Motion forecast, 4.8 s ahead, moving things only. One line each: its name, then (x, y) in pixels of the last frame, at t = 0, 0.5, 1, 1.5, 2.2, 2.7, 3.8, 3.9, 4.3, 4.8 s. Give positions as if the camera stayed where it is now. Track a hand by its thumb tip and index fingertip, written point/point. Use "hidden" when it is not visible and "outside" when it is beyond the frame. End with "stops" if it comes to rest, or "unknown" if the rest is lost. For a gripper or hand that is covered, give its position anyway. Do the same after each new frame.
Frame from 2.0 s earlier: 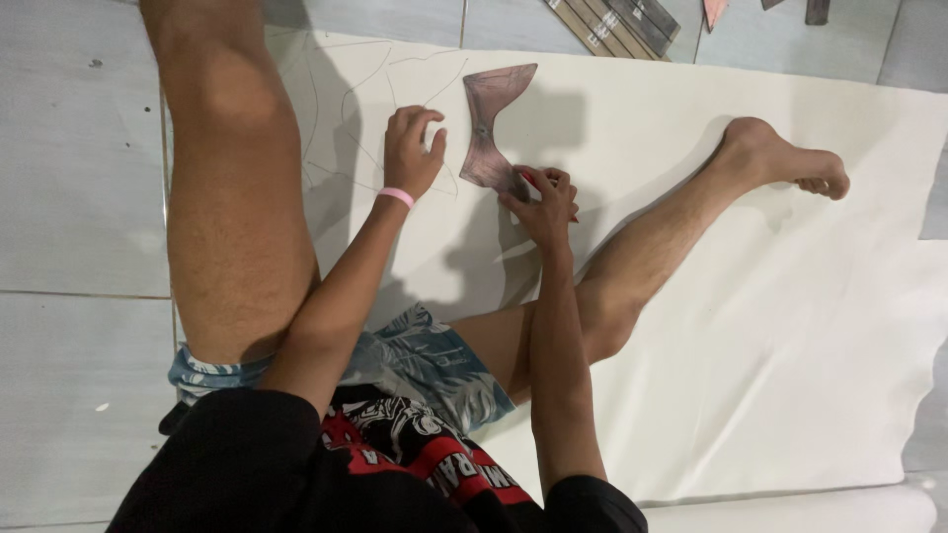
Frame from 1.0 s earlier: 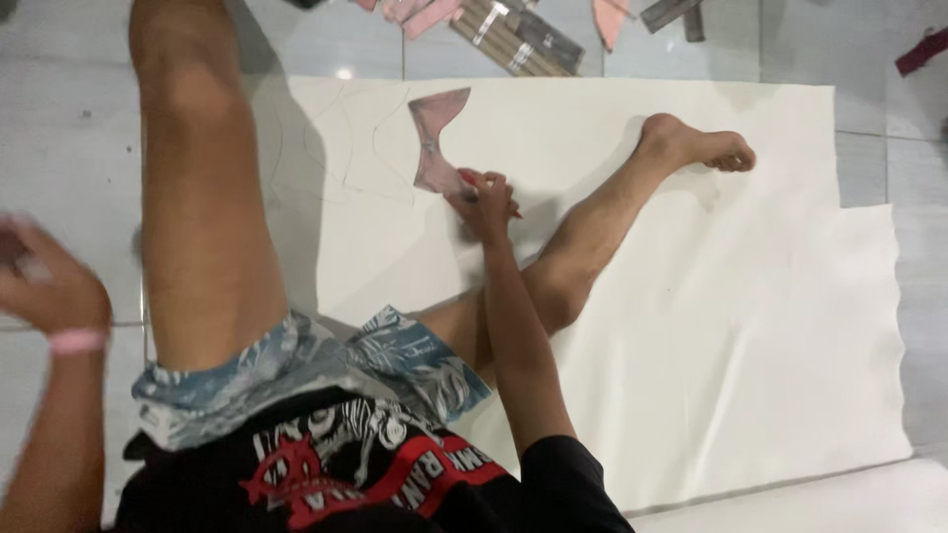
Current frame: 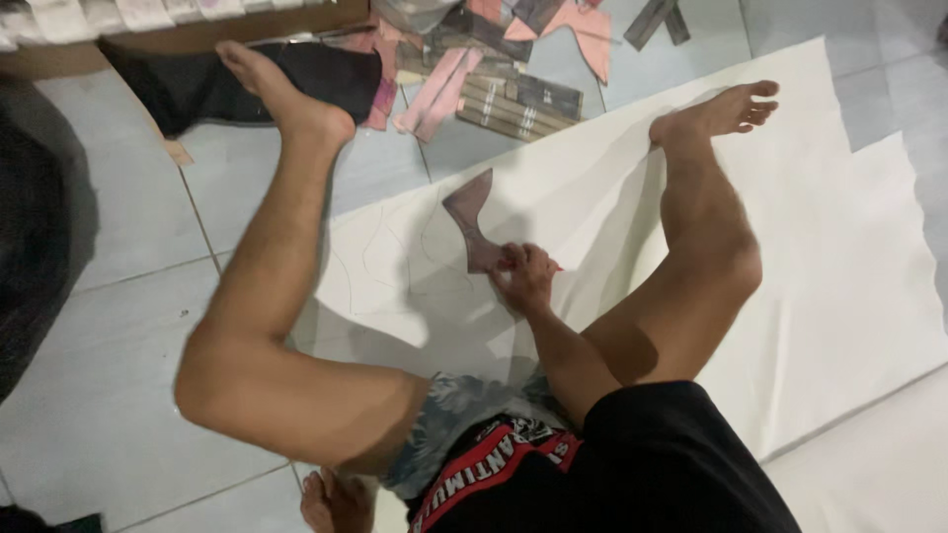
pink curved pattern template: (472, 232) (477, 224) (474, 214) (474, 221) (477, 220) (480, 217) (487, 211) (488, 211) (486, 209) (485, 186)
red pen: (526, 265) (539, 256) (532, 238) (534, 240) (539, 240) (543, 237) (545, 233) (546, 233) (543, 230) (551, 217)
left hand: (334, 390)/(315, 394) (328, 439)/(309, 443) (370, 253)/(353, 242) (461, 221)/(448, 200) (471, 239)/(461, 208) (469, 240)/(458, 209) (482, 244)/(474, 204) (482, 244)/(474, 204) (482, 246)/(472, 202) (507, 214)/(491, 192)
right hand: (489, 271)/(507, 244) (496, 260)/(515, 237) (506, 261)/(513, 233) (503, 268)/(512, 240) (508, 271)/(512, 237) (513, 267)/(515, 237) (519, 260)/(523, 228) (520, 259)/(522, 228) (519, 258)/(521, 228) (536, 229)/(537, 206)

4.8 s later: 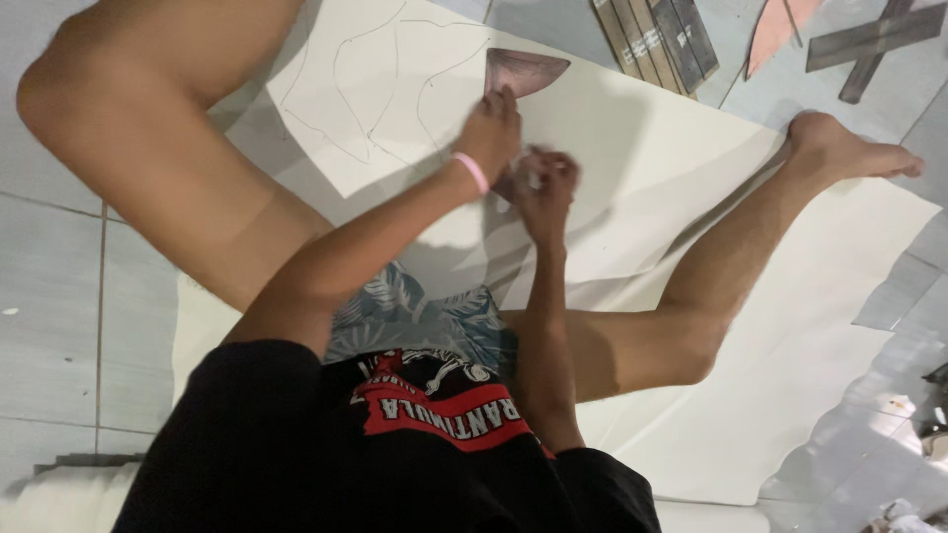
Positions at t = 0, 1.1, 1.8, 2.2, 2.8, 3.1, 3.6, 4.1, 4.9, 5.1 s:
pink curved pattern template: (507, 86) (493, 109) (493, 109) (493, 109) (493, 109) (493, 109) (493, 109) (493, 109) (493, 109) (496, 119)
red pen: (541, 172) (489, 94) (505, 38) (555, 51) (535, 48) (546, 52) (585, 79) (518, 191) (503, 207) (524, 232)
left hand: (504, 133)/(507, 97) (460, 159)/(510, 119) (461, 153)/(510, 112) (519, 145)/(528, 112) (501, 147)/(520, 111) (514, 154)/(523, 116) (491, 138)/(518, 90) (459, 128)/(514, 87) (453, 128)/(508, 85) (460, 125)/(506, 85)
right hand: (518, 171)/(537, 150) (505, 118)/(501, 119) (513, 41)/(511, 40) (564, 42)/(555, 42) (547, 41)/(540, 42) (556, 49)/(549, 49) (587, 87)/(584, 83) (518, 194)/(517, 169) (493, 203)/(494, 187) (523, 227)/(522, 213)

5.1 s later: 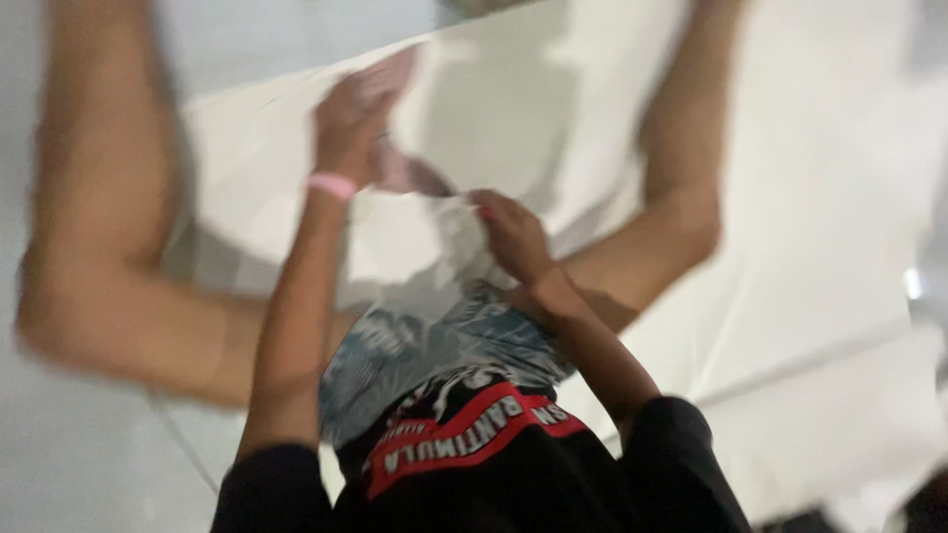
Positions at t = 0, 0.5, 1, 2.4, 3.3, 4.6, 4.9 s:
pink curved pattern template: (385, 136) (446, 89) (528, 123) (488, 102) stops
red pen: (483, 212) (508, 171) (520, 169) (549, 137) (550, 136) (488, 124) (492, 56)
left hand: (380, 152)/(391, 93) (382, 89)/(374, 87) (447, 176)/(448, 157) (477, 153)/(468, 98) (477, 153)/(469, 96) (504, 146)/(518, 100) (510, 135)/(522, 92)
right hand: (480, 208)/(472, 196) (502, 172)/(504, 169) (479, 187)/(504, 139) (519, 174)/(520, 127) (519, 170)/(521, 125) (492, 135)/(489, 132) (489, 65)/(499, 58)

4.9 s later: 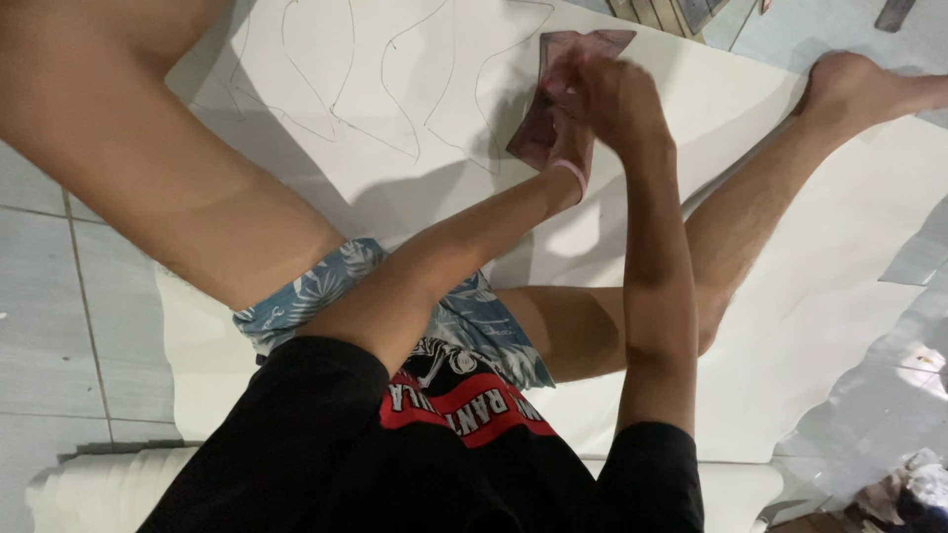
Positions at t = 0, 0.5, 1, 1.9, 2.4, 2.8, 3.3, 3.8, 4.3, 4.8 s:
pink curved pattern template: (545, 101) (545, 101) (545, 101) (545, 101) (545, 101) (542, 120) (660, 146) (650, 144) (635, 136) (645, 140)
red pen: (569, 70) (620, 27) (659, 46) (578, 220) (531, 188) (597, 208) (699, 255) (637, 184) (620, 184) (631, 184)
bundle of brown cardboard strips: (664, 15) (664, 15) (664, 15) (664, 15) (664, 15) (664, 15) (664, 15) (664, 15) outside outside
left hand: (540, 142)/(570, 111) (550, 123)/(583, 82) (545, 109)/(580, 62) (512, 124)/(573, 69) (501, 139)/(562, 72) (508, 117)/(568, 67) (599, 145)/(608, 137) (600, 74)/(606, 3) (676, 10)/outside (584, 68)/(592, 42)
right hand: (562, 75)/(573, 74) (638, 21)/(624, 23) (669, 46)/(662, 42) (571, 217)/(570, 205) (525, 192)/(524, 179) (593, 205)/(592, 195) (698, 239)/(686, 225) (594, 175)/(646, 154) (591, 184)/(611, 162) (596, 188)/(624, 158)

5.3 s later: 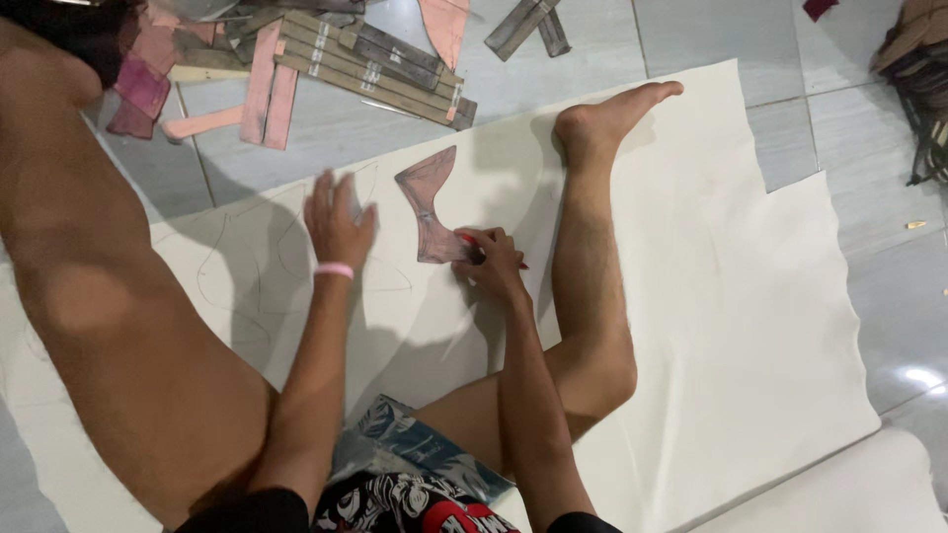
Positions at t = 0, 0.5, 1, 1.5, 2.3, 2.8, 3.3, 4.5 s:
pink curved pattern template: (427, 216) (438, 218) (448, 232) (447, 233) (449, 238) (455, 248) (447, 230) (429, 224)
red pen: (483, 249) (485, 236) (474, 230) (478, 235) (484, 241) (482, 243) (493, 254) (479, 246)
pink double strip template: (270, 89) (270, 89) (270, 89) (323, 73) (364, 152) stops
magenta pattern piece: (141, 96) (141, 96) (141, 96) (141, 96) (138, 61) (142, 93) hidden hidden
left hand: (373, 207)/(348, 172) (389, 202)/(379, 196) (345, 99)/(301, 78) (362, 83)/(309, 67) (207, 78)/(156, 53) (293, 142)/(275, 131) (385, 245)/(377, 230) (425, 261)/(409, 217)
right hand: (455, 270)/(459, 236) (462, 268)/(474, 231) (446, 241)/(468, 227) (447, 230)/(468, 229) (450, 233)/(471, 230) (450, 273)/(482, 217) (469, 282)/(470, 247) (453, 276)/(458, 240)

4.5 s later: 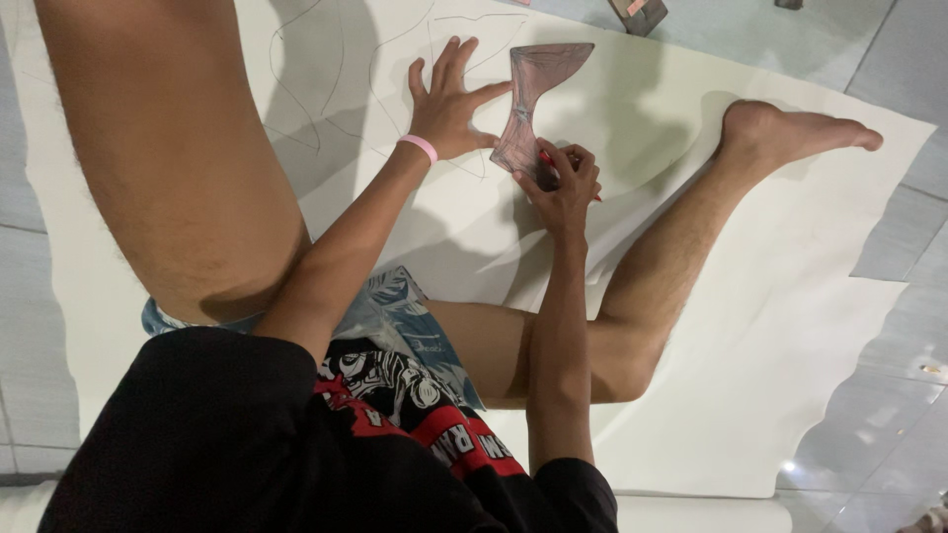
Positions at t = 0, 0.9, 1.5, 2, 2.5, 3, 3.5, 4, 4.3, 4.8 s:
pink curved pattern template: (523, 113) (527, 110) (529, 112) (527, 113) (529, 111) (537, 97) (529, 103) stops
red pen: (557, 164) (564, 164) (564, 164) (564, 164) (565, 163) (570, 162) (654, 102) (540, 127) (542, 118) (522, 133)
left hand: (497, 150)/(507, 93) (500, 149)/(514, 89) (500, 150)/(515, 89) (498, 150)/(514, 91) (502, 151)/(517, 90) (533, 141)/(541, 107) (516, 144)/(552, 105) (560, 161)/(565, 117) (570, 159)/(568, 114) (581, 154)/(561, 114)
right hand: (515, 180)/(540, 146) (519, 177)/(546, 142) (522, 178)/(546, 143) (521, 176)/(546, 143) (522, 176)/(548, 141) (527, 176)/(552, 144) (650, 110)/(643, 94) (535, 135)/(533, 135) (538, 127)/(533, 122) (526, 137)/(520, 142)

